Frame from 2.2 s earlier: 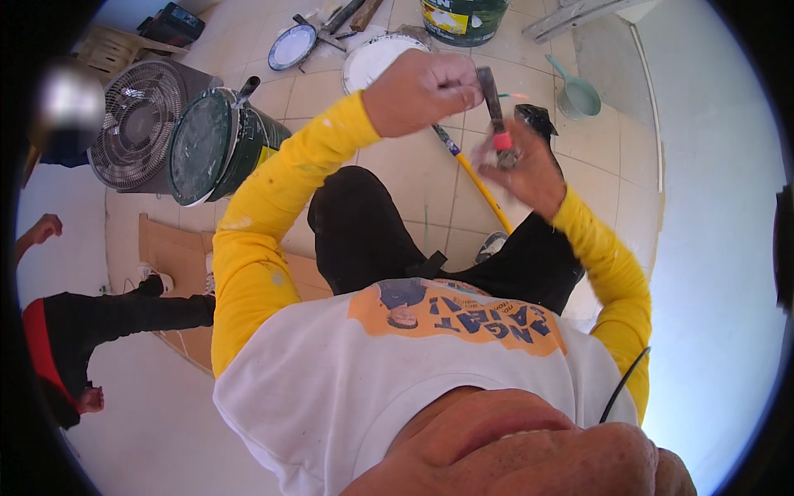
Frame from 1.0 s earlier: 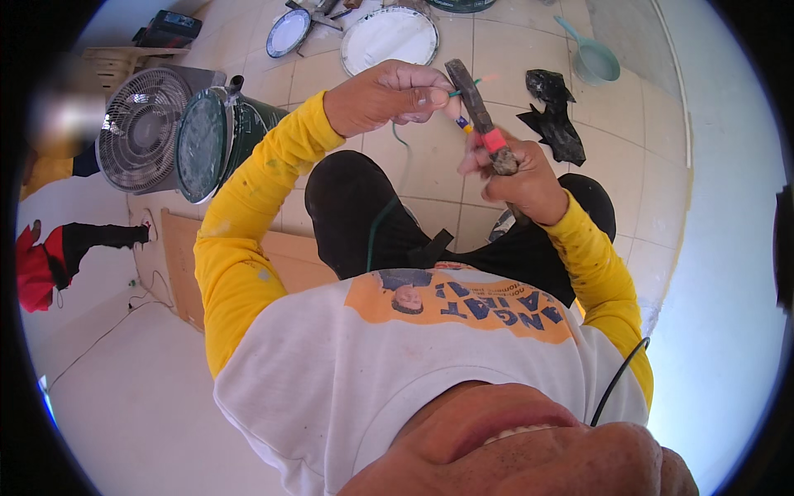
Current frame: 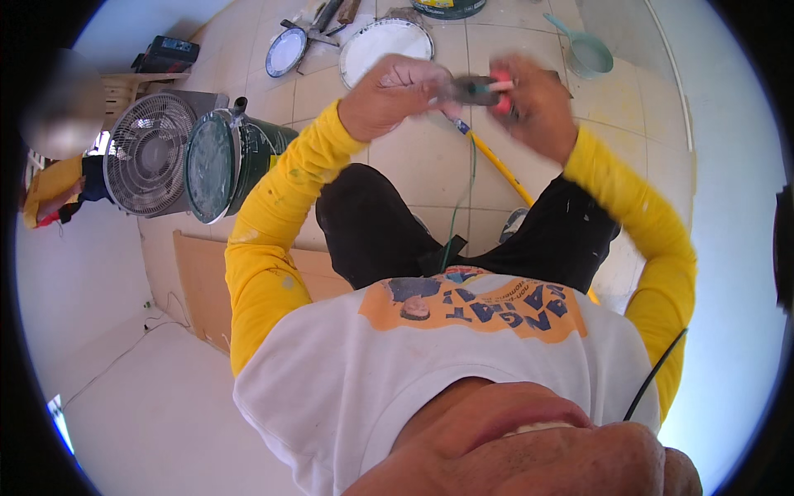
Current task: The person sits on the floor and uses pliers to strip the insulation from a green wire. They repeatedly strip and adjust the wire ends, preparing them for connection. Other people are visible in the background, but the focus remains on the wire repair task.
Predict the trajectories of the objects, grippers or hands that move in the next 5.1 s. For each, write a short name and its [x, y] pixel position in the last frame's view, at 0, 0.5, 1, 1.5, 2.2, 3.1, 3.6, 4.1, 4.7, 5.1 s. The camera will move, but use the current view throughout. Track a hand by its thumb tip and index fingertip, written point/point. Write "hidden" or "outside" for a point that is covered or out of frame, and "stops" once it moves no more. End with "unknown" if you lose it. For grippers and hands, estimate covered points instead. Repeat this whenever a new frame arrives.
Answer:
red-handled pliers: [489, 93] [490, 134] [490, 135] [515, 132] [493, 129] [507, 130] [468, 242] [484, 129] [472, 123] [518, 104]
green wire: [473, 167] [447, 143] [434, 140] [425, 143] [444, 74] [463, 110] [411, 147] [341, 45] [384, 70] [413, 89]
left hand: [445, 117]/[449, 116] [439, 106]/[441, 122] [450, 92]/[450, 116] [421, 89]/[430, 105] [428, 97]/[431, 93] [436, 94]/[442, 96] [370, 68]/[390, 90] [421, 95]/[414, 84] [426, 111]/[436, 98] [483, 169]/[491, 176]
right hand: [487, 120]/[480, 98] [509, 190]/[483, 180] [499, 189]/[483, 172] [524, 186]/[494, 153] [502, 168]/[487, 147] [505, 156]/[495, 140] [490, 284]/[483, 267] [492, 195]/[472, 153] [473, 196]/[465, 156] [473, 20]/[474, 35]

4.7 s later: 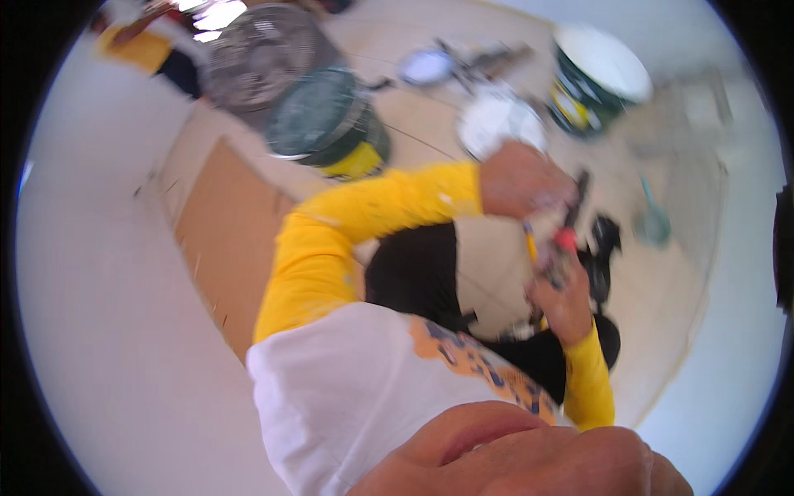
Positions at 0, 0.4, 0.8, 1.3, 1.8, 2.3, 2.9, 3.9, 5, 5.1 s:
red-handled pliers: [567, 233] [615, 243] [601, 230] [604, 239] [588, 243] [602, 228] [601, 221] [615, 188] [599, 269] [595, 264]
green wire: [549, 159] [557, 186] [563, 212] [567, 331] [573, 299] [577, 269] [580, 288] [628, 296] [569, 187] [551, 196]
left hand: [552, 206]/[564, 202] [569, 271]/[568, 279] [598, 199]/[600, 191] [586, 256]/[578, 256] [587, 209]/[585, 199] [581, 214]/[579, 219] [594, 176]/[590, 193] [606, 177]/[599, 194] [576, 174]/[566, 198] [593, 156]/[599, 187]
right hand: [535, 285]/[546, 253] [622, 169]/[625, 186] [575, 262]/[578, 244] [595, 235]/[599, 218] [561, 274]/[553, 271] [601, 235]/[607, 221] [594, 277]/[579, 251] [606, 185]/[621, 155] [591, 247]/[596, 243] [588, 242]/[594, 239]

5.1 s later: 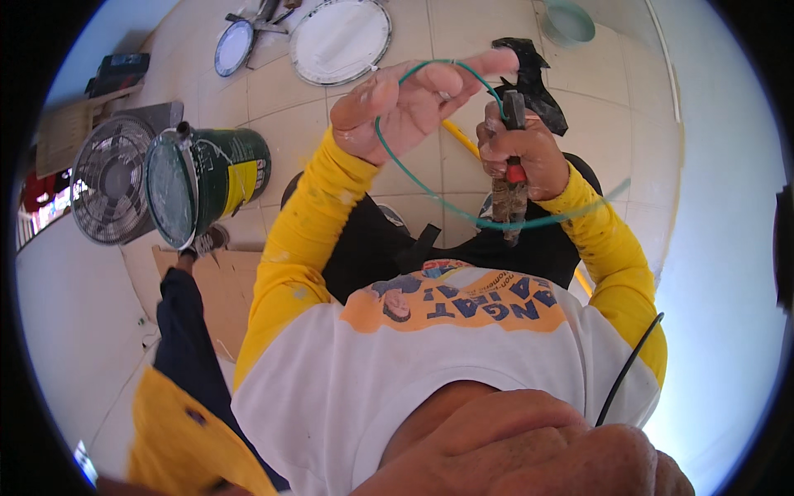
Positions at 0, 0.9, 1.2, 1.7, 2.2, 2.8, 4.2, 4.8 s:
red-handled pliers: [514, 165] [478, 204] [459, 216] [419, 125] [403, 118] [426, 85] [536, 150] [478, 234]
green wire: [391, 151] [270, 91] [271, 102] [335, 216] [371, 238] [405, 142] [459, 184] [389, 245]
left hand: [394, 76]/[439, 107] [218, 79]/[227, 110] [206, 93]/[221, 122] [268, 183]/[288, 173] [314, 207]/[306, 189] [390, 83]/[386, 74] [499, 88]/[514, 125] [461, 202]/[432, 235]
right hand: [487, 145]/[494, 132] [467, 227]/[469, 204] [454, 244]/[456, 203] [410, 145]/[404, 122] [383, 133]/[389, 116] [412, 101]/[422, 77] [495, 155]/[490, 129] [454, 242]/[458, 221]

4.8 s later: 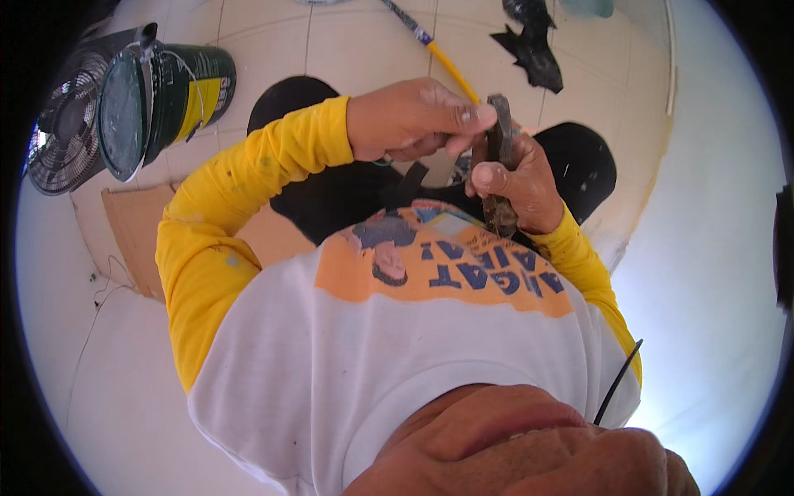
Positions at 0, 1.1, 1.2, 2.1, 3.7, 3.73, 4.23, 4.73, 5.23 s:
red-handled pliers: [499, 161] [474, 168] [475, 175] [491, 116] [492, 91] [492, 91] [494, 83] [493, 88] [498, 89]
green wire: [392, 157] [389, 176] [382, 173] [334, 139] [422, 24] [421, 24] [425, 23] [432, 26] [248, 60]
left hand: [497, 114]/[446, 153] [464, 120]/[436, 137] [447, 125]/[419, 145] [395, 55]/[415, 71] [387, 33]/[419, 55] [387, 33]/[419, 54] [391, 35]/[416, 53] [402, 42]/[422, 54] [400, 58]/[393, 37]
right hand: [471, 165]/[474, 145] [491, 103]/[477, 116] [503, 113]/[491, 122] [472, 171]/[471, 133] [483, 118]/[482, 93] [483, 118]/[481, 93] [483, 113]/[482, 83] [480, 114]/[476, 80] [495, 118]/[487, 89]

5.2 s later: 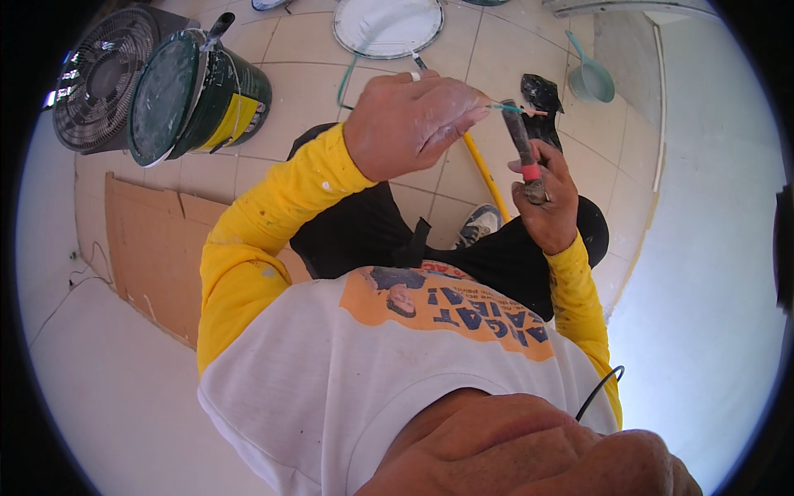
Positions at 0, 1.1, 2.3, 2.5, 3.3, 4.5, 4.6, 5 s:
red-handled pliers: [528, 164] [578, 131] [547, 129] [547, 125] [512, 120] [498, 230] [504, 231] [515, 248]
green wire: [345, 82] [353, 85] [365, 91] [361, 92] [407, 84] [487, 125] [483, 115] [432, 130]
left hand: [475, 123]/[474, 104] [463, 114]/[481, 101] [478, 84]/[488, 71] [479, 77]/[485, 65] [475, 80]/[491, 71] [499, 204]/[489, 208] [503, 204]/[490, 209] [504, 227]/[474, 225]
right hand: [521, 189]/[521, 163] [615, 151]/[614, 141] [540, 199]/[524, 132] [541, 197]/[522, 130] [496, 187]/[488, 150] [486, 224]/[487, 192] [494, 220]/[493, 181] [509, 243]/[520, 222]

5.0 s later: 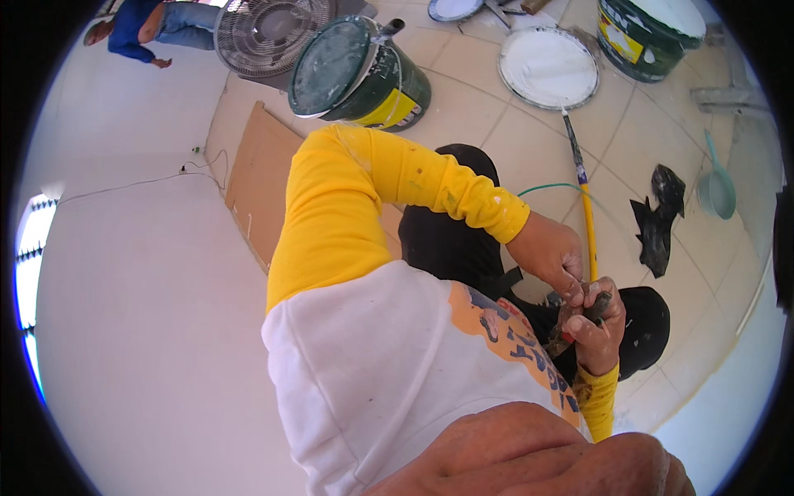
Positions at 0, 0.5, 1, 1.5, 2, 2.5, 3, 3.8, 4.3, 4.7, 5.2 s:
red-handled pliers: [578, 325] [588, 319] [545, 337] [578, 312] [662, 379] [664, 253] [657, 249] [650, 247] stops
green wire: [546, 187] [547, 199] [548, 226] [520, 162] [550, 188] [583, 138] [589, 139] [503, 119] [530, 186] [559, 196] [567, 204]
paint roller with yellow pole: [591, 233] [591, 233] [591, 233] [591, 233] [591, 233] [591, 233] [591, 233] [591, 233] [589, 223] [621, 228] [618, 237]
left hand: [573, 299]/[551, 288] [551, 314]/[536, 301] [540, 305]/[513, 295] [540, 270]/[517, 259] [537, 177]/[518, 186] [570, 135]/[569, 148] [577, 135]/[579, 149] [580, 136]/[579, 132] [549, 141]/[543, 141] [566, 162]/[565, 168] [589, 141]/[592, 164]
right hand: [570, 314]/[589, 301] [554, 318]/[571, 314] [544, 318]/[559, 313] [562, 293]/[572, 292] [717, 360]/[709, 357] [685, 224]/[675, 225] [668, 224]/[684, 216] [621, 150]/[620, 139] [585, 192]/[586, 190] [602, 183]/[603, 190] [607, 192]/[606, 197]

